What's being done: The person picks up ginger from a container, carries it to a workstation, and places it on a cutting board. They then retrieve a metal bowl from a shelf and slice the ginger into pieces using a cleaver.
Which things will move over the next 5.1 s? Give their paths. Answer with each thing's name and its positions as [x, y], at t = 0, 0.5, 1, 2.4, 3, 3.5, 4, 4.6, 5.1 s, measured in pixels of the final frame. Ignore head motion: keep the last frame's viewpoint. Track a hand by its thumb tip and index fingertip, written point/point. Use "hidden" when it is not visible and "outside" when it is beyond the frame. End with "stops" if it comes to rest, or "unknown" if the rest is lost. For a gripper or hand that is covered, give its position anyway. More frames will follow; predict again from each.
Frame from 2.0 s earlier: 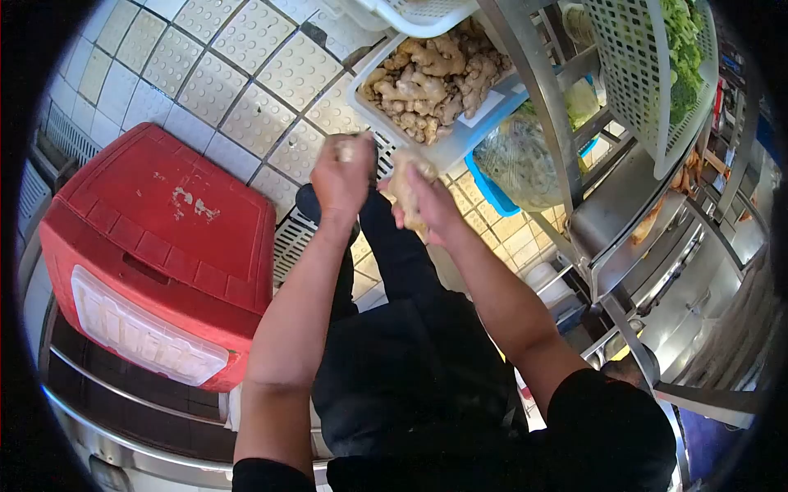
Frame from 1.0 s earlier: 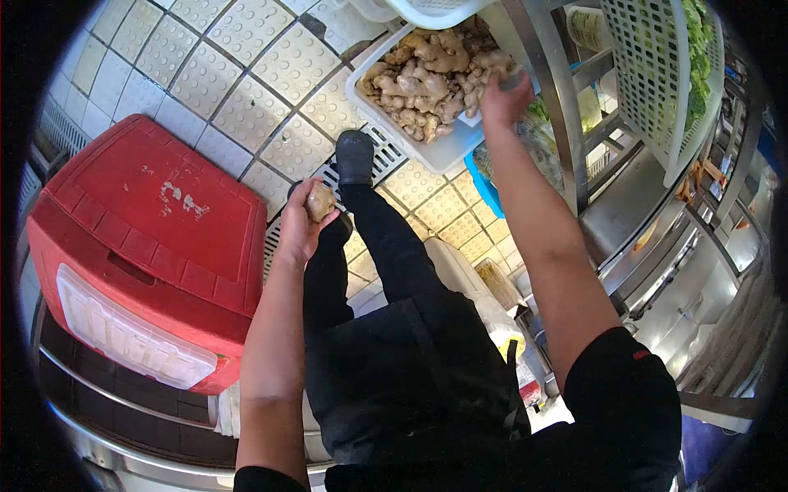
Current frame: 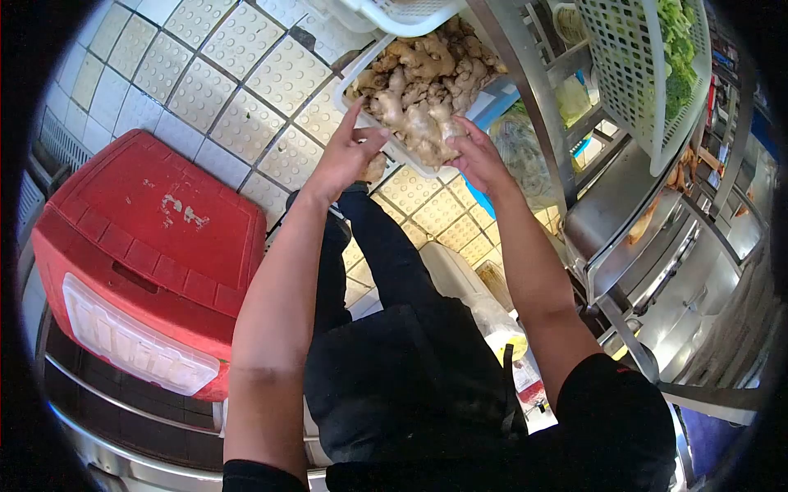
small ginger knob: [374, 166] [395, 155] hidden [421, 187] [410, 221] [398, 256] [390, 176] [403, 249] [400, 254]
large branched ginger root: [421, 127] [430, 136] [444, 129] [456, 124] [449, 153] [431, 213] [439, 150] [415, 186] [388, 197]
left hand: [389, 133]/[365, 105] [417, 125]/[404, 107] [417, 114]/[386, 92] [439, 134]/[419, 130] [445, 162]/[425, 150] [423, 202]/[417, 209] [391, 118]/[394, 127] [430, 200]/[433, 195] [400, 205]/[403, 212]
right hand: [447, 139]/[444, 119] [447, 135]/[449, 120] [464, 123]/[467, 125] [483, 128]/[473, 122] [449, 157]/[460, 165] [439, 197]/[421, 207] [457, 140]/[439, 154] [413, 174]/[428, 193] [385, 190]/[401, 203]

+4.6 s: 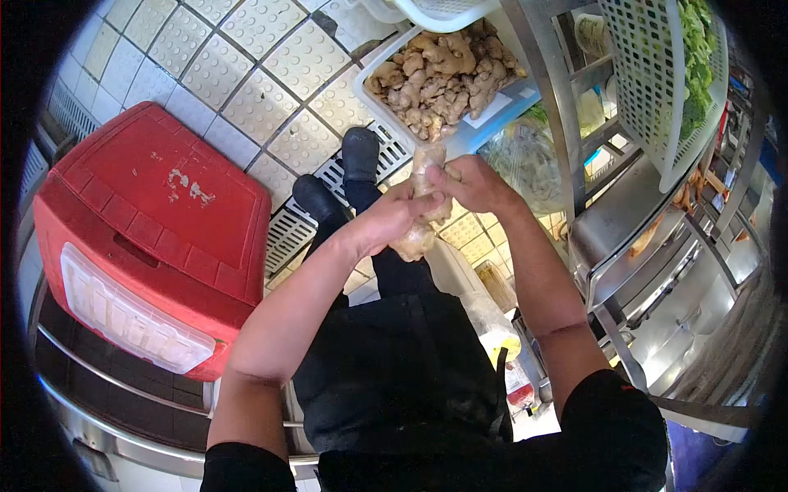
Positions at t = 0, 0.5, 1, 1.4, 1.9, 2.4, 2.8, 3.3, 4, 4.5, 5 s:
small ginger knob: [412, 241] [408, 246] [398, 261] [399, 297] [371, 293] [337, 368] [319, 378] [302, 390] [310, 365] [306, 351] [309, 343]
large branched ginger root: [430, 180] [401, 189] [407, 200] [411, 232] [398, 229] [320, 309] [296, 348] [282, 357] [299, 321] [295, 304] [297, 300]
translucent plastic lid: [133, 312] [133, 312] [133, 312] [133, 312] [133, 312] [133, 312] [127, 308] [296, 224] [453, 100] [453, 92] [453, 92]
left hand: [444, 195]/[446, 190] [412, 198]/[414, 204] [408, 207]/[416, 206] [417, 247]/[420, 229] [418, 255]/[415, 221] [338, 329]/[339, 302] [297, 350]/[307, 343] [287, 364]/[298, 359] [306, 329]/[310, 325] [301, 310]/[306, 304] [302, 302]/[309, 297]
right hand: [429, 167]/[441, 188] [399, 181]/[413, 196] [402, 207]/[423, 216] [411, 232]/[409, 242] [407, 193]/[401, 199] [308, 240]/[321, 245] [155, 319]/[136, 264] [398, 235]/[418, 195] [519, 140]/[537, 138] [512, 123]/[534, 128] [512, 119]/[538, 118]

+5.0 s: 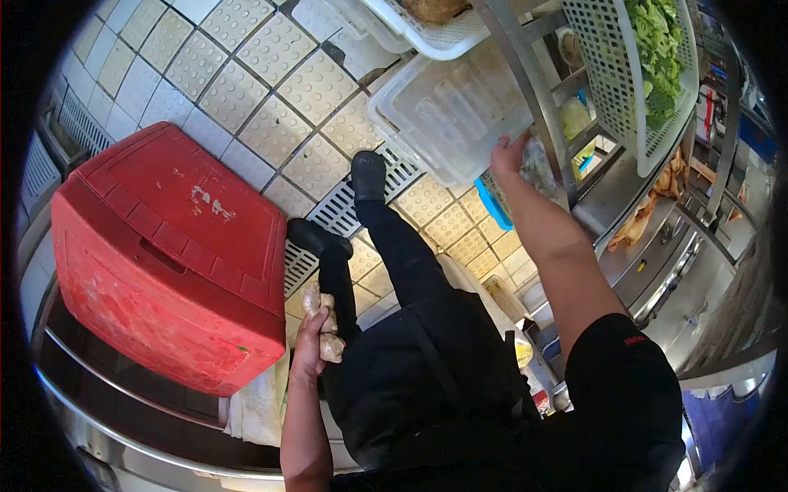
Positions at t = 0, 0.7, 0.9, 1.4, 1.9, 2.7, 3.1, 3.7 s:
small ginger knob: [331, 348] [359, 293] [362, 246] [386, 166] [338, 266] outside outside hidden
large branched ginger root: [319, 307] [349, 248] [352, 203] [371, 124] [321, 225] outside outside [246, 489]
translucent plastic lid: [453, 113] [449, 120] [452, 114] [455, 109] [491, 86] hidden hidden hidden
clear plastic ginger bin: [452, 121] [452, 121] [452, 121] [453, 109] [479, 93] hidden hidden hidden
left hand: [325, 308]/[330, 305] [356, 250]/[364, 248] [362, 201]/[369, 204] [380, 123]/[391, 133] [328, 227]/[336, 221] outside outside [251, 491]/[249, 486]
right hand: [507, 134]/[531, 131] [494, 142]/[502, 158] [499, 133]/[501, 157] [475, 153]/[452, 165] [503, 120]/[489, 128] [281, 255]/[305, 257] outside outside

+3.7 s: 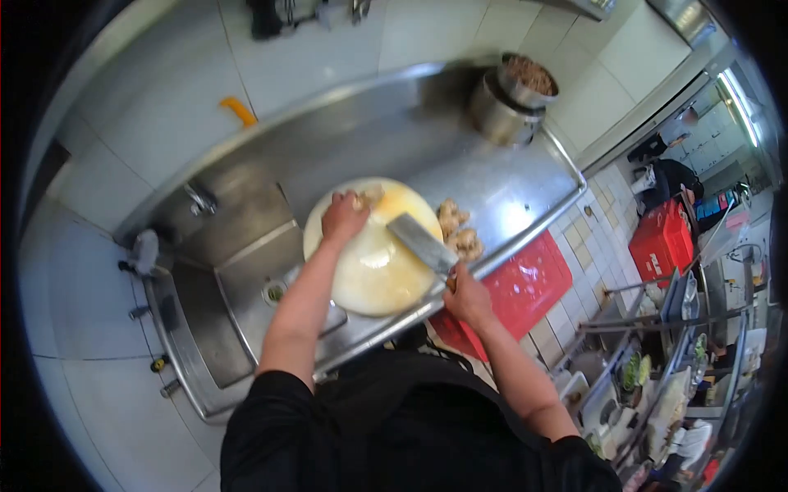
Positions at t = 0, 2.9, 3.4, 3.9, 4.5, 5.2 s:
small ginger knob: hidden [342, 231] [342, 231] [342, 230] [341, 229] [382, 265]
wooden-handled cleaver: [425, 246] [401, 253] [401, 253] [401, 253] [396, 240] [426, 273]

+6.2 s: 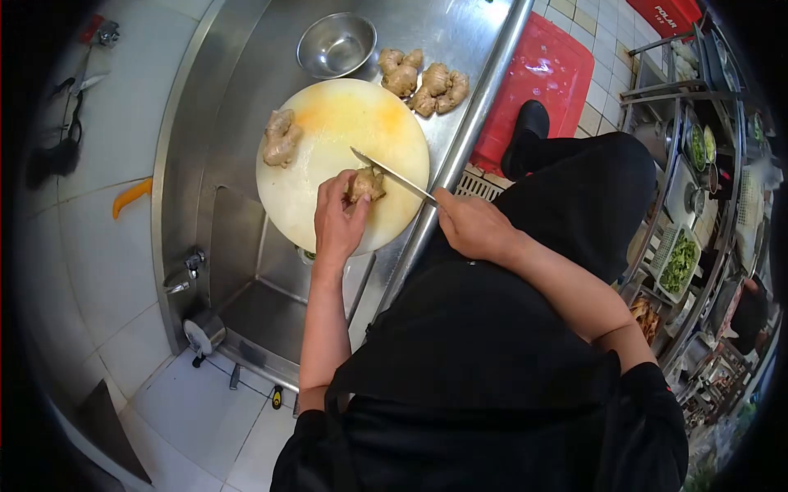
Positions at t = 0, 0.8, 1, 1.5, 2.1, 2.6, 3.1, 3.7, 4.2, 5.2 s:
small ginger knob: [366, 186] [359, 193] [359, 191] [359, 191] [366, 199] [359, 203] [366, 200] [364, 206] [361, 208] [368, 210]
wooden-handled cleaver: [394, 176] [379, 193] [377, 193] [363, 182] [390, 188] [380, 200] [370, 182] [399, 207] [390, 201] [389, 205]
left hand: [368, 197]/[354, 176] [369, 203]/[347, 186] [368, 201]/[348, 184] [368, 201]/[348, 183] [372, 214]/[357, 193] [371, 209]/[351, 193] [371, 213]/[352, 197] [374, 211]/[356, 199] [374, 210]/[353, 200] [362, 205]/[355, 203]
right hand: [446, 211]/[447, 204] [450, 228]/[445, 216] [446, 229]/[441, 217] [427, 218]/[422, 208] [455, 227]/[450, 214] [448, 233]/[441, 220] [430, 209]/[422, 199] [471, 246]/[462, 225] [459, 232]/[451, 220] [458, 236]/[453, 226]

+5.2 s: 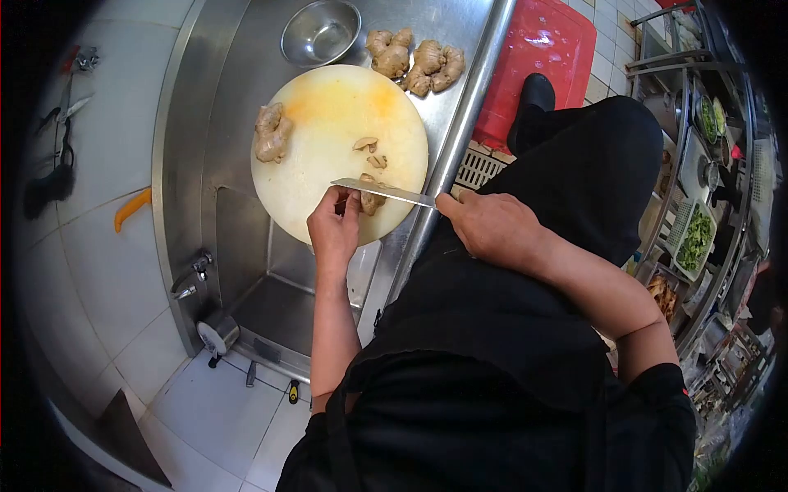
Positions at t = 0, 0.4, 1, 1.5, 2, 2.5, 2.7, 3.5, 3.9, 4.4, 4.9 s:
small ginger knob: [367, 198] [363, 200] [368, 199] [362, 204] [364, 205] [363, 203] [360, 206] [355, 206] [353, 208] [346, 213] [356, 209]
wooden-handled cleaver: [385, 192] [383, 191] [380, 172] [391, 180] [384, 199] [368, 192] [368, 183] [376, 199] [371, 192] [372, 208] [354, 193]
left hand: [359, 194]/[353, 192] [369, 196]/[358, 191] [371, 211]/[356, 195] [367, 210]/[352, 193] [374, 209]/[349, 192] [374, 209]/[351, 192] [373, 212]/[348, 198] [366, 206]/[347, 193] [361, 208]/[341, 203] [358, 206]/[341, 207] [363, 209]/[347, 209]
right hand: [461, 221]/[455, 210] [462, 222]/[451, 206] [441, 195]/[438, 185] [458, 211]/[462, 204] [461, 225]/[454, 212] [439, 215]/[431, 203] [435, 210]/[429, 198] [453, 224]/[441, 210] [440, 217]/[438, 206] [453, 226]/[443, 215] [424, 214]/[415, 204]

